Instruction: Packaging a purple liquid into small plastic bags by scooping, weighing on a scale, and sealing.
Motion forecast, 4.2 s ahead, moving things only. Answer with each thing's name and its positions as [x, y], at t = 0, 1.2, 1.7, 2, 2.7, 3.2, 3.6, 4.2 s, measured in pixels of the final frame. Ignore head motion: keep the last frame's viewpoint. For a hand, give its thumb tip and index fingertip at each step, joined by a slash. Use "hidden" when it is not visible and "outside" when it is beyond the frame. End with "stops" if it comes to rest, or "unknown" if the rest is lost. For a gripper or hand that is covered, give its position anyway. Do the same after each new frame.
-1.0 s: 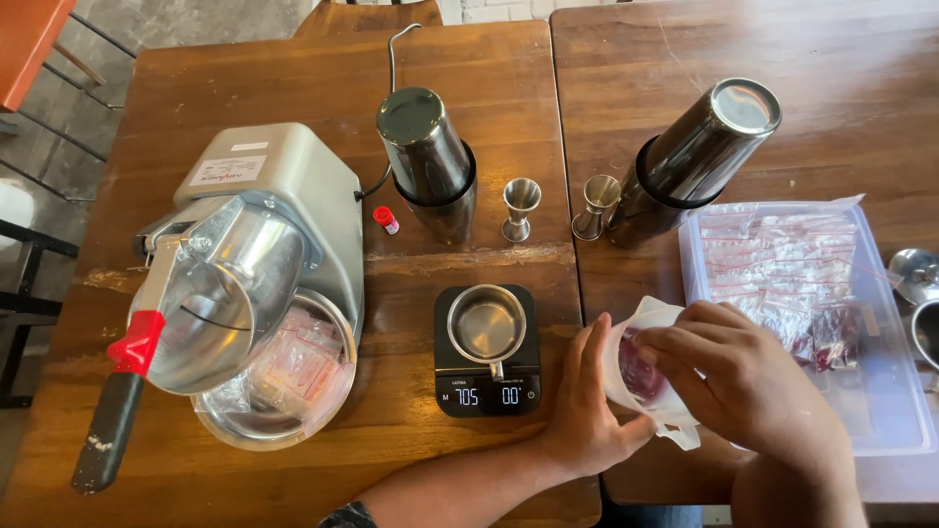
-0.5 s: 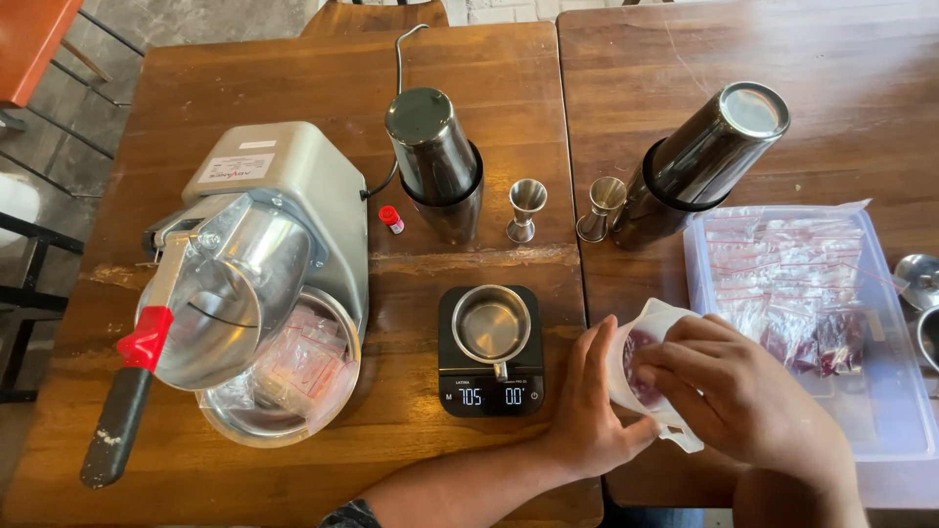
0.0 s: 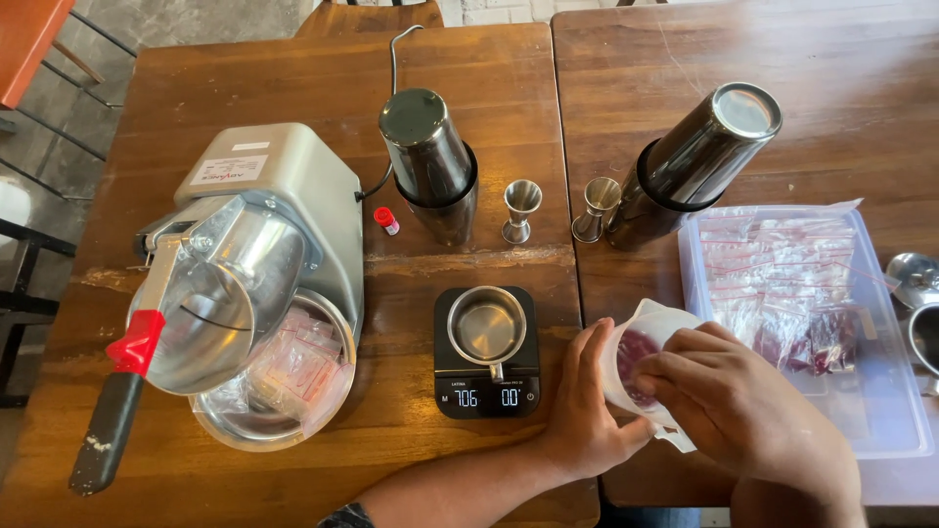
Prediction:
small stirring spoon: [637, 378] [635, 362] [640, 371] [660, 359] [650, 387] [656, 377] [656, 367] [640, 360]
left hand: [648, 418]/[607, 325] [653, 419]/[610, 327] [650, 422]/[609, 328] [653, 422]/[608, 325] [658, 419]/[607, 327] [660, 421]/[608, 327] [661, 421]/[608, 327] [674, 420]/[610, 326]
right hand: [645, 388]/[649, 398] [645, 367]/[639, 379] [651, 380]/[649, 389] [674, 363]/[661, 365] [661, 385]/[665, 403] [675, 372]/[669, 389] [672, 364]/[664, 375] [647, 365]/[641, 363]

